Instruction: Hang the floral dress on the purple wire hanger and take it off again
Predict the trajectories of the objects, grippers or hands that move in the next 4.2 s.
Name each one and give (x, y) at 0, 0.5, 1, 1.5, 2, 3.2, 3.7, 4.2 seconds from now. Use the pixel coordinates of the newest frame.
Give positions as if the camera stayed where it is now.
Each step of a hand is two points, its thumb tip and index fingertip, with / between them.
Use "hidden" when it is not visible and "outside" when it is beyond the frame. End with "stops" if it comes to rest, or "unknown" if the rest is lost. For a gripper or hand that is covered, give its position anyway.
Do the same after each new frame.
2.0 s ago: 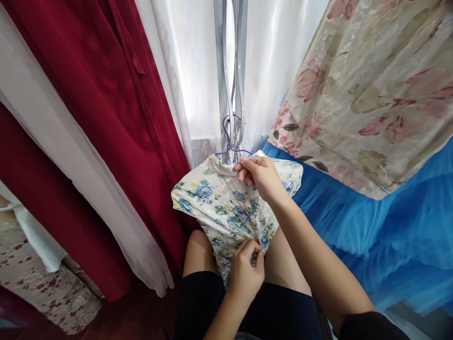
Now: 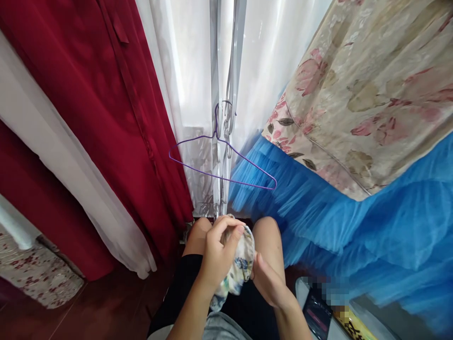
white dress with blue floral print: (239, 262) (277, 265) (215, 213) (211, 198) (216, 202) (184, 249) (226, 229) (217, 219)
purple wire hanger: (219, 154) (219, 154) (219, 154) (219, 154) (219, 154) (206, 179) (229, 152) (233, 145)
left hand: (243, 227)/(247, 229) (233, 274)/(232, 273) (167, 200)/(170, 200) (154, 155)/(165, 153) (174, 141)/(175, 144) (220, 176)/(230, 169) (189, 205)/(185, 196) (194, 228)/(194, 222)
right hand: (255, 248)/(232, 245) (297, 232)/(302, 234) (239, 157)/(240, 164) (242, 156)/(237, 162) (266, 170)/(264, 172) (288, 201)/(282, 208) (295, 168)/(290, 176) (227, 239)/(228, 250)

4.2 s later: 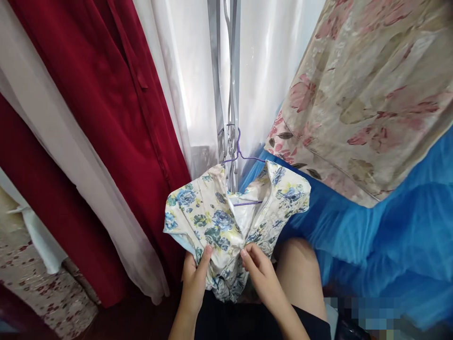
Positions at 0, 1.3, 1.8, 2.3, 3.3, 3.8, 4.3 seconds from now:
white dress with blue floral print: (230, 231) (241, 226) (238, 209) (251, 218) (271, 291) (232, 228) (226, 220)
left hand: (209, 242)/(208, 236) (241, 216)/(242, 209) (193, 159)/(194, 163) (216, 219)/(216, 224) (255, 284)/(256, 283) (189, 210)/(188, 209) (207, 182)/(208, 182)
right hand: (241, 252)/(243, 264) (248, 175)/(248, 185) (244, 195)/(250, 205) (272, 224)/(270, 231) (271, 275)/(268, 277) (260, 198)/(249, 186) (248, 200)/(246, 203)

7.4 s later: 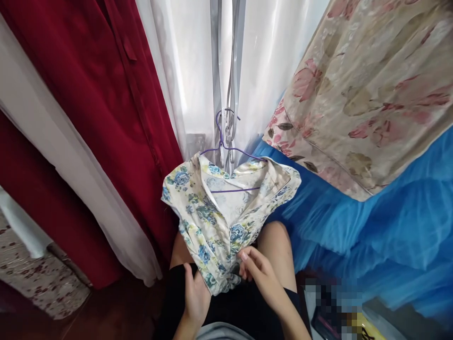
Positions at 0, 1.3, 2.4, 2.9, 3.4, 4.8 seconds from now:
white dress with blue floral print: (223, 222) (220, 206) (214, 197) (234, 222) (250, 256) (221, 210)
left hand: (192, 265)/(214, 253) (228, 241)/(229, 248) unknown
right hand: (241, 253)/(239, 263) (229, 179)/(232, 194) (214, 206)/(221, 214) (250, 235)/(256, 250) (250, 249)/(242, 250) (251, 163)/(252, 163)

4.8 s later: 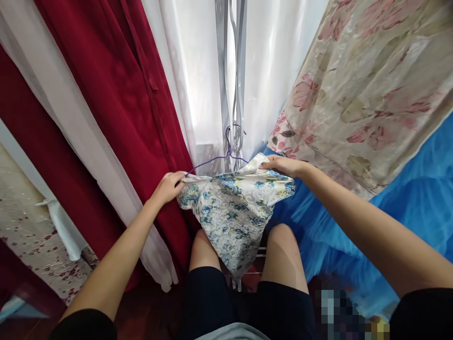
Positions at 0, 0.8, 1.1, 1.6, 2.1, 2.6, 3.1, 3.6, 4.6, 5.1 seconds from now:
white dress with blue floral print: (234, 212) (239, 207) (182, 262) (223, 245) (239, 226) (246, 223) (238, 225) (241, 220) (246, 215) (243, 205)
purple wire hanger: (229, 158) (217, 148) (154, 193) (199, 175) (242, 158) (246, 154) (245, 163) stops
left hand: (186, 184)/(188, 183) (203, 161)/(196, 169) (166, 159)/(182, 177) unknown
right hand: (259, 169)/(260, 169) (282, 148)/(272, 157) (252, 268)/(227, 240) (298, 192)/(295, 198) (299, 172)/(295, 174) (311, 161)/(305, 165) (272, 217)/(272, 228) (257, 237)/(258, 250) (256, 176)/(252, 184) (246, 188)/(248, 197)

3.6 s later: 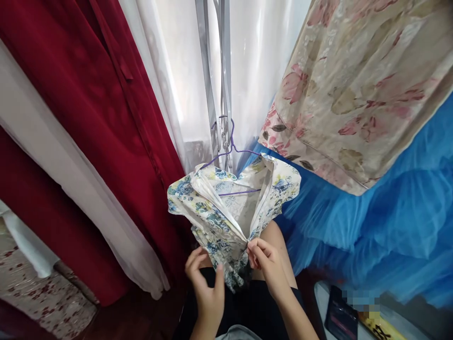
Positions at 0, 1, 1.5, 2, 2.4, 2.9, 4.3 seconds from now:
white dress with blue floral print: (230, 222) (234, 218) (231, 207) (243, 214) (264, 222) (264, 282) (219, 220)
left hand: (218, 261)/(207, 252) (228, 187)/(231, 173) (205, 157)/(206, 161) (193, 206)/(195, 211) (250, 221)/(254, 225) (236, 271)/(225, 288) (191, 181)/(199, 178)
right hand: (247, 239)/(248, 253) (243, 174)/(240, 183) (235, 187)/(237, 197) (251, 212)/(248, 220) (257, 225)/(250, 226) (270, 281)/(278, 278) (239, 197)/(235, 200)

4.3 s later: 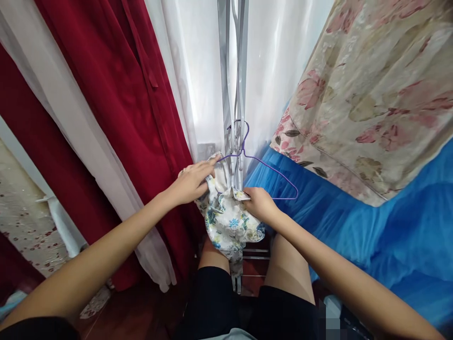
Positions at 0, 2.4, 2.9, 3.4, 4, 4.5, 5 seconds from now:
purple wire hanger: (244, 165) hidden hidden (232, 161) stops
right hand: (249, 199)/(245, 202) (283, 290)/(274, 272) (262, 282)/(253, 280) (243, 228)/(244, 239) (247, 233)/(245, 239) (243, 230)/(247, 241) (235, 246)/(239, 257)

